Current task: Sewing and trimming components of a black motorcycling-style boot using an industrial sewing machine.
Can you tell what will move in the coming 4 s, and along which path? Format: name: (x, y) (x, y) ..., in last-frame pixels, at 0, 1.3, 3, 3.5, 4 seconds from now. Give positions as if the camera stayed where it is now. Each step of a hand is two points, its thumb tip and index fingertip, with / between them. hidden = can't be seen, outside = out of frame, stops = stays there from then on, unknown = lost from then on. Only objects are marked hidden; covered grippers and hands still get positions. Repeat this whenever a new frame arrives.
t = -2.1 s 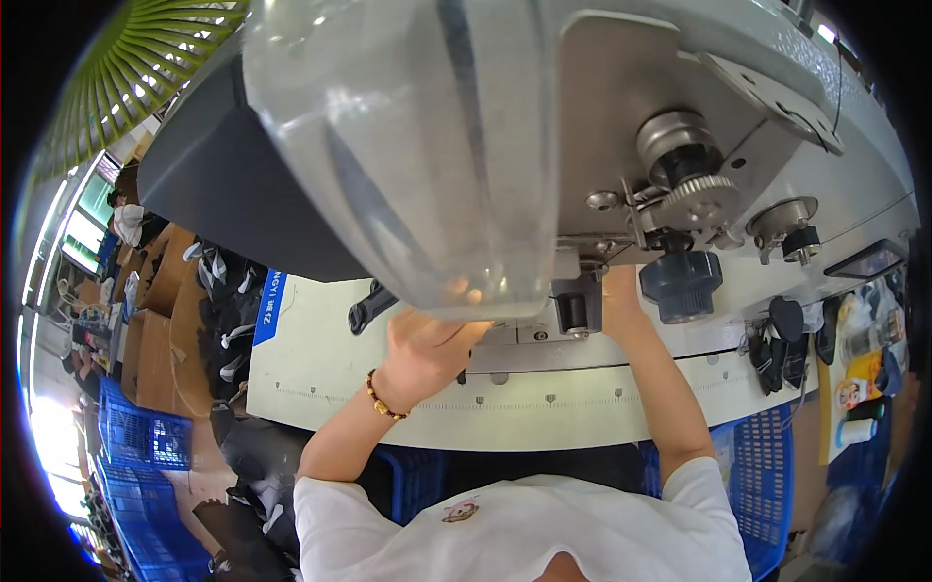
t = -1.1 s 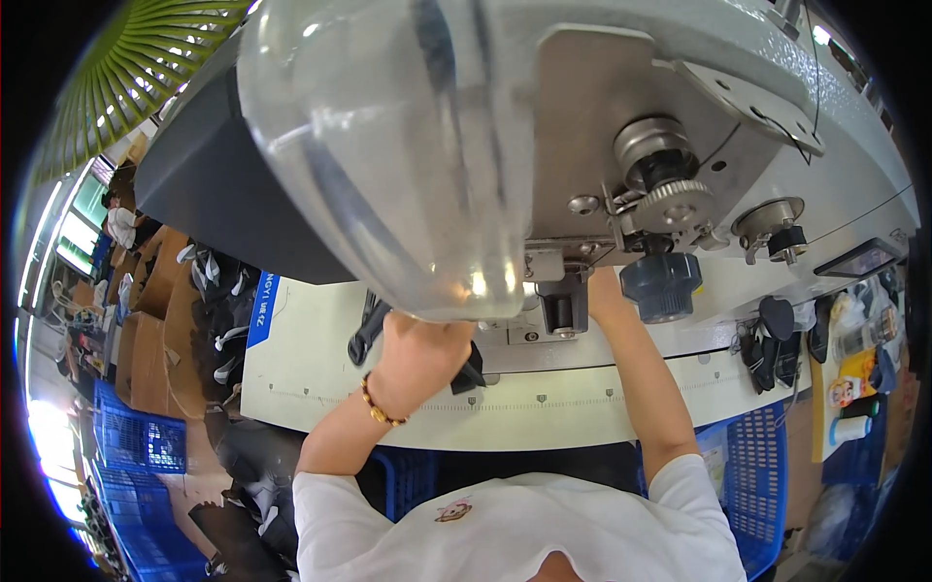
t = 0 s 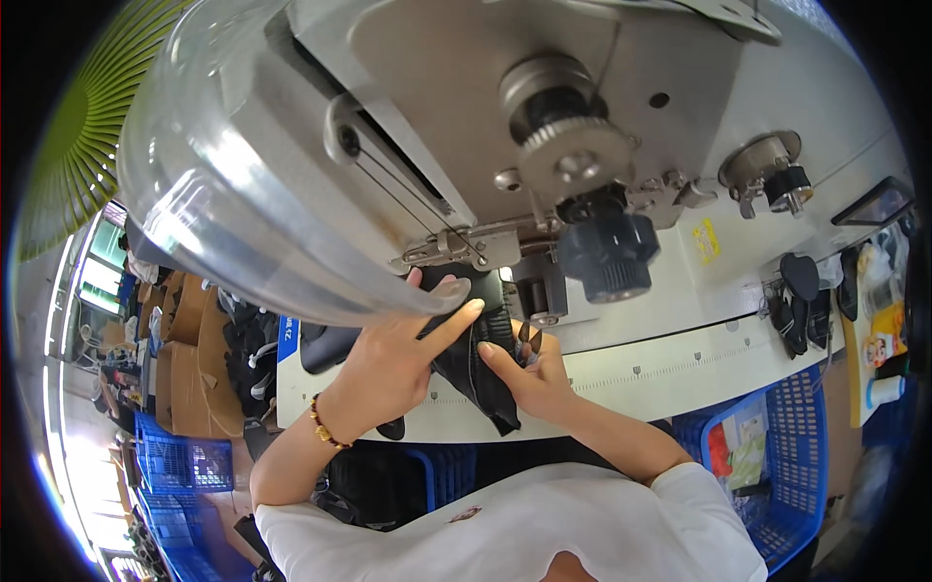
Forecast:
black boot upper with straps: (454, 349) (465, 360) (457, 378) (451, 385) (456, 376)
metal thread snips: (529, 345) (527, 325) hidden hidden hidden
left hand: (417, 363)/(477, 308) (420, 335)/(453, 302) (475, 280)/(480, 248) (479, 267)/(483, 234) (483, 260)/(488, 225)
right hand: (487, 345)/(480, 344) (487, 323)/(478, 321) unknown

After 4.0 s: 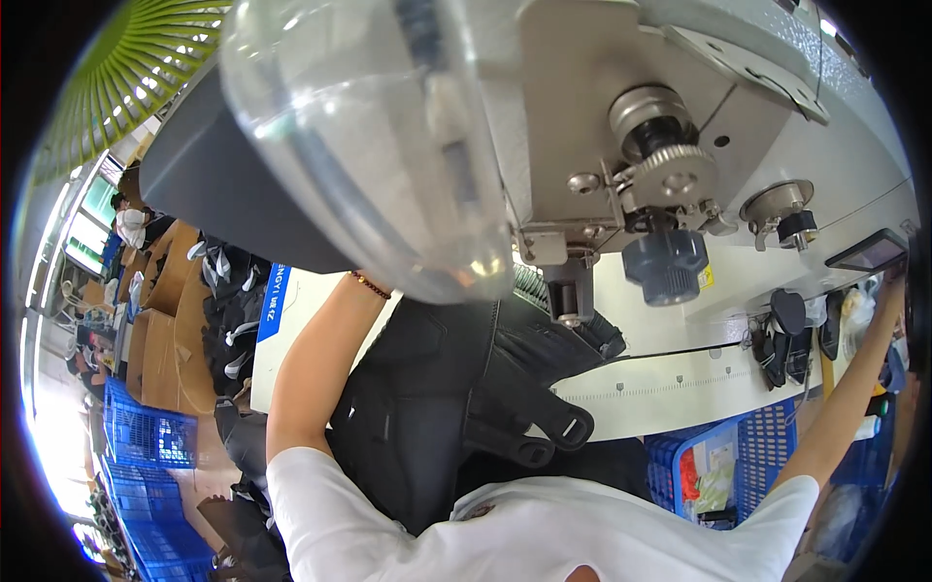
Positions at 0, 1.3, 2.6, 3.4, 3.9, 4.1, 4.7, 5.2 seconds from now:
black boot upper with straps: (444, 375) (425, 342) (466, 364) (449, 355) (434, 336) (437, 343) (426, 337) (427, 331)
metal thread snips: hidden (559, 286) (616, 267) (610, 267) (582, 313) (572, 330) (570, 343) (577, 402)
left hand: (485, 262)/(491, 229) (491, 399)/(469, 291) (531, 395)/(524, 311) (509, 369)/(512, 293) (457, 349)/(495, 294) (449, 338)/(483, 299) (515, 423)/(493, 388) (477, 372)/(502, 322)

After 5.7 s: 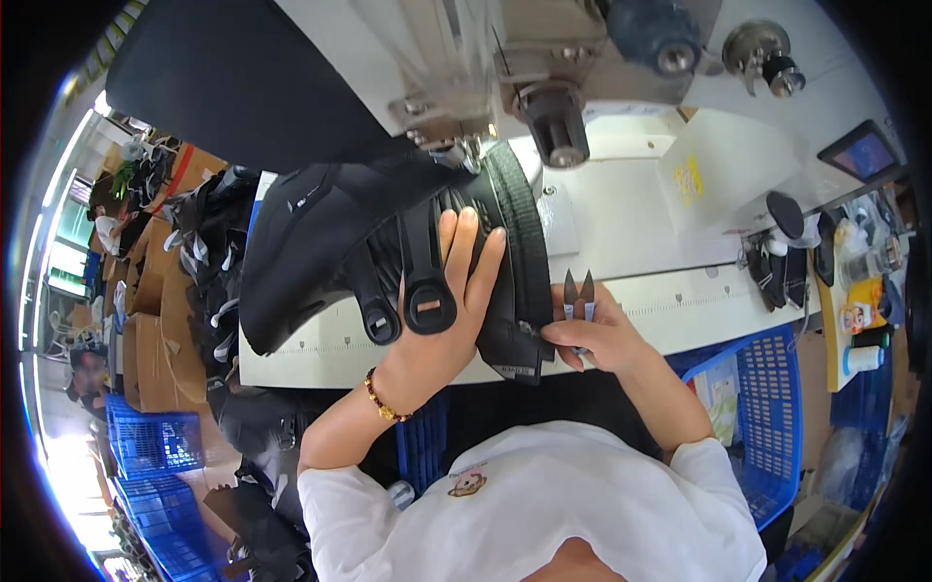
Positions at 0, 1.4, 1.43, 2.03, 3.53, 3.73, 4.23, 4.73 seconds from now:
black boot upper with straps: (400, 247) (385, 256) (384, 254) (377, 239) (386, 240) (387, 242) (388, 254) (482, 297)
metal thread snips: (578, 303) (545, 259) (543, 257) (537, 240) (555, 249) (556, 258) (554, 258) (537, 237)
left hand: (461, 298)/(491, 238) (450, 294)/(484, 236) (449, 294)/(483, 236) (450, 282)/(481, 209) (460, 276)/(482, 230) (461, 278)/(485, 234) (460, 279)/(483, 235) (448, 263)/(471, 225)
right hand: (548, 328)/(538, 319) (495, 280)/(497, 267) (494, 277)/(495, 266) (487, 251)/(490, 249) (504, 262)/(501, 254) (505, 267)/(501, 259) (501, 264)/(497, 258) (492, 242)/(495, 242)

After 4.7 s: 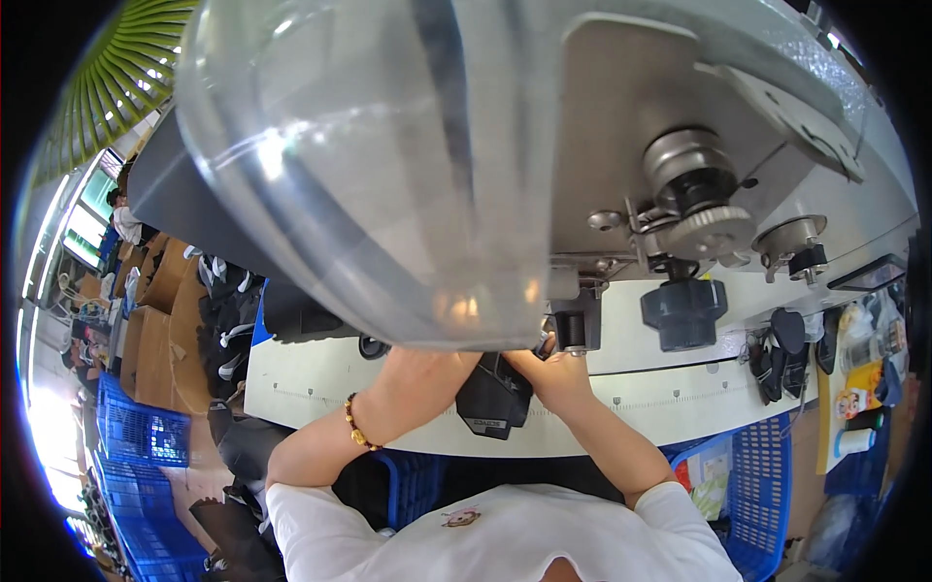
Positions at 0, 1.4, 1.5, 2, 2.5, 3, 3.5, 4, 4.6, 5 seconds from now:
black boot upper with straps: (488, 393) (498, 380) (496, 375) (410, 337) (390, 331) (488, 380) (445, 305) (438, 317) (492, 375) (492, 378)
metal thread snips: (546, 343) (543, 337) (543, 337) (563, 352) (558, 360) (562, 356) (566, 353) (568, 354) hidden hidden
left hand: (460, 356)/(486, 324) (469, 351)/(489, 325) (464, 352)/(483, 323) (472, 380)/(502, 349) (461, 379)/(493, 352) (463, 368)/(488, 343) (461, 354)/(494, 333) (462, 359)/(508, 335) (472, 365)/(506, 341) (473, 355)/(500, 333)
right hand: (504, 344)/(507, 343) (503, 344)/(514, 344) (507, 336)/(519, 344) (520, 357)/(515, 354) (519, 360)/(518, 369) (525, 346)/(529, 355) (520, 366)/(510, 353) (532, 358)/(531, 369) (539, 329)/(529, 354) (539, 317)/(544, 350)

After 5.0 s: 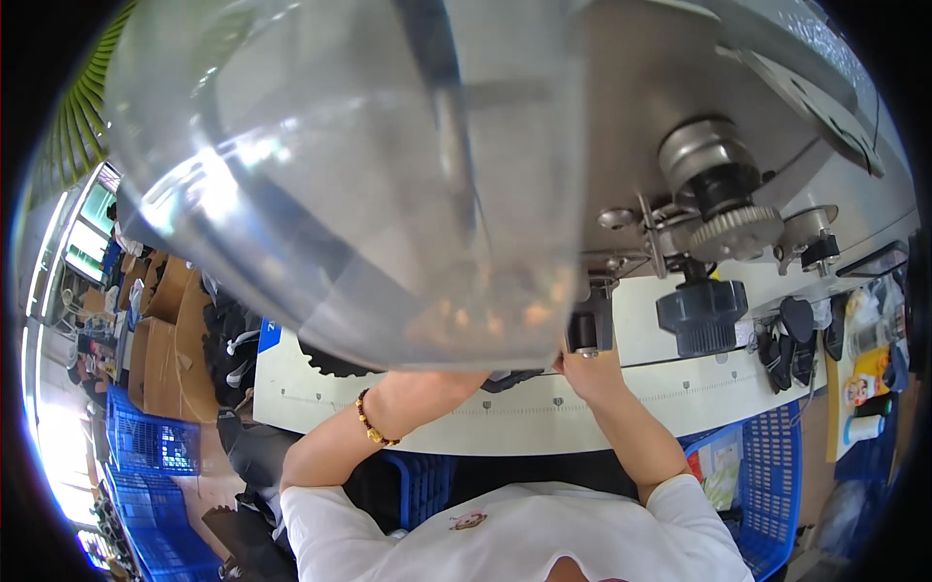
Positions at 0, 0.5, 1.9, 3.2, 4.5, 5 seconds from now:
black boot upper with straps: (502, 378) (347, 361) hidden hidden hidden hidden
left hand: (482, 356)/(508, 332) (472, 344)/(502, 321) (452, 315)/(451, 309) (467, 329)/(481, 322) (470, 306)/(487, 296) (471, 296)/(486, 282)
right hand: (547, 314)/(554, 348) (550, 307)/(547, 329) (535, 343)/(539, 332) (595, 301)/(579, 277) (582, 285)/(565, 260) (569, 277)/(568, 243)

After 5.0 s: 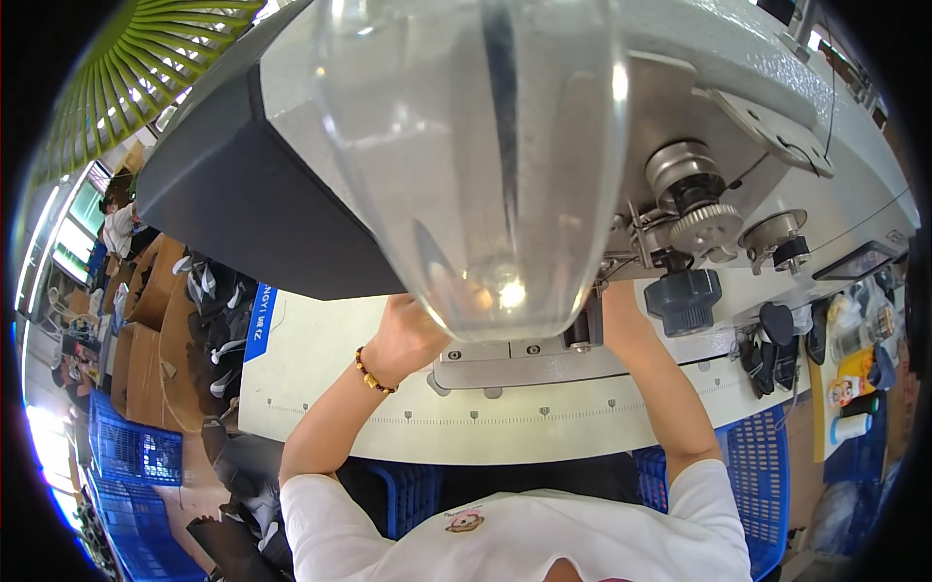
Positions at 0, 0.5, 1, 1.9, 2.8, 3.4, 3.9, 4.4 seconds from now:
black boot upper with straps: hidden hidden (359, 320) (462, 338) (454, 334) (456, 338) (454, 339) (340, 380)
left hand: (460, 306)/(476, 292) (429, 286)/(429, 259) (447, 362)/(462, 324) (465, 342)/(469, 306) (464, 333)/(488, 309) (470, 341)/(470, 303) (468, 337)/(473, 305) (472, 348)/(486, 327)
right hand: (555, 289)/(555, 256) (568, 330)/(581, 299) (539, 322)/(548, 311) (555, 325)/(565, 329) (546, 324)/(556, 326) (549, 318)/(572, 326) (540, 328)/(557, 327) (504, 333)/(513, 366)

